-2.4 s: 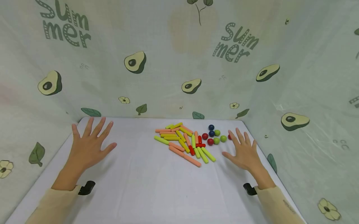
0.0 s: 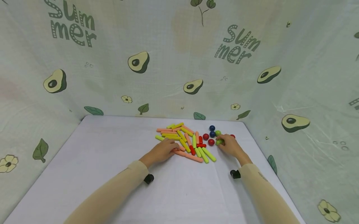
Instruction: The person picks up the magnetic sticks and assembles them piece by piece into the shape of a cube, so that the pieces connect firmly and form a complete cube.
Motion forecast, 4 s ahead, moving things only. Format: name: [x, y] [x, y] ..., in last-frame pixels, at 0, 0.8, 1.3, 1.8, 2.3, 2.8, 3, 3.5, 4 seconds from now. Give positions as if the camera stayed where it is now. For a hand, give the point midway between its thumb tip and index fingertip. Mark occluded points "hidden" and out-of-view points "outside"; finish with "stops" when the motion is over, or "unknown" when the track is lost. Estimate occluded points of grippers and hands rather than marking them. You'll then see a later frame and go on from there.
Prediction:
peach magnetic stick: [178, 152] [178, 152] [177, 153] [178, 153] [173, 155] [168, 157] [167, 157] stops
green magnetic ball: [219, 142] [212, 142] [199, 150] [189, 156] [188, 156] [187, 157] [185, 158] [181, 160] [177, 160]
left hand: [178, 154] [177, 154] [177, 154] [177, 155] [174, 158] [168, 158] [167, 159] [166, 161] [166, 162]
right hand: [219, 144] [211, 144] [198, 151] [188, 158] [187, 159] [184, 160] [183, 161] [179, 163] [175, 162]

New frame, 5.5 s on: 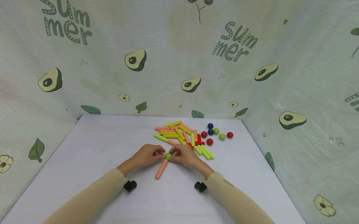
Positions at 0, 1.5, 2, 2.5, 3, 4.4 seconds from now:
peach magnetic stick: [162, 169] [161, 170] [162, 169] [162, 169] [162, 169] [154, 171]
green magnetic ball: [168, 156] [163, 155] [163, 155] [163, 155] [163, 155] [157, 156]
peach magnetic stick: hidden [187, 154] [177, 155] [174, 155] [175, 156] [170, 156]
right hand: [170, 158] [186, 156] [177, 156] [175, 156] [176, 157] [211, 140]

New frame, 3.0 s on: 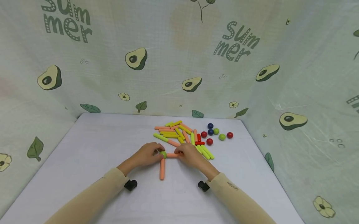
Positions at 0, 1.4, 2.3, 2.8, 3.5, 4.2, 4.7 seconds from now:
peach magnetic stick: [162, 169] [154, 170] [154, 171] [154, 171] [154, 170] [156, 173] [157, 176]
green magnetic ball: [163, 155] [157, 155] [157, 155] [156, 155] [157, 155] [155, 156] [151, 161]
peach magnetic stick: [175, 156] [170, 156] [170, 156] [170, 156] [170, 156] [168, 155] [164, 156]
red magnetic ball: [210, 142] [210, 142] [211, 142] [205, 143] [183, 156] [181, 152] [175, 150]
left hand: [164, 156] [164, 158] [164, 158] [164, 158] [164, 158] [162, 159] [158, 161]
right hand: [176, 156] [211, 140] [210, 143] [203, 145] [182, 158] [179, 154] [175, 152]

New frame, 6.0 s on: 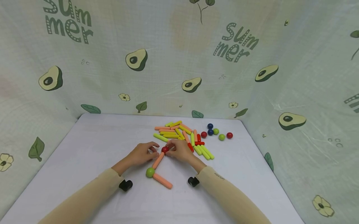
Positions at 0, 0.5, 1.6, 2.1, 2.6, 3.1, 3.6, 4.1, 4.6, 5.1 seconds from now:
red magnetic ball: [165, 150] [161, 152] [155, 149] [155, 149] [155, 149] [155, 149] stops
peach magnetic stick: hidden hidden [171, 141] [171, 144] [170, 148] [165, 150] stops
right hand: [166, 152] [164, 153] [169, 143] [169, 145] [168, 149] [162, 151] [166, 151] [168, 151] [167, 152] [183, 148]

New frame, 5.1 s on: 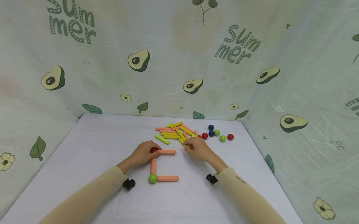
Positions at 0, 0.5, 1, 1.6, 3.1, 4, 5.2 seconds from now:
peach magnetic stick: [153, 164] [154, 165] [153, 164] [153, 164] [153, 164] [153, 164] [153, 157]
green magnetic ball: [223, 139] [223, 139] [223, 138] [221, 141] [179, 152] stops
left hand: [160, 154] [161, 154] [161, 154] [161, 154] [160, 154] [165, 161] [167, 181]
right hand: [184, 149] [209, 148] [223, 140] [223, 142] [179, 155] [177, 153] [197, 141]

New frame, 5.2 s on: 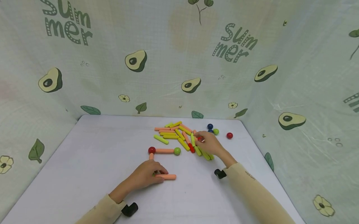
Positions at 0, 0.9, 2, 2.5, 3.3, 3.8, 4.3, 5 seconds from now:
red magnetic ball: [229, 136] [229, 138] [185, 170] [180, 174] stops
lime magnetic stick: [209, 154] [209, 154] [209, 154] [209, 154] [209, 154] [206, 150] [209, 153] [190, 159]
right hand: [196, 140] [230, 139] [185, 173] [179, 178] [195, 160] [208, 151] [210, 152] [190, 159]

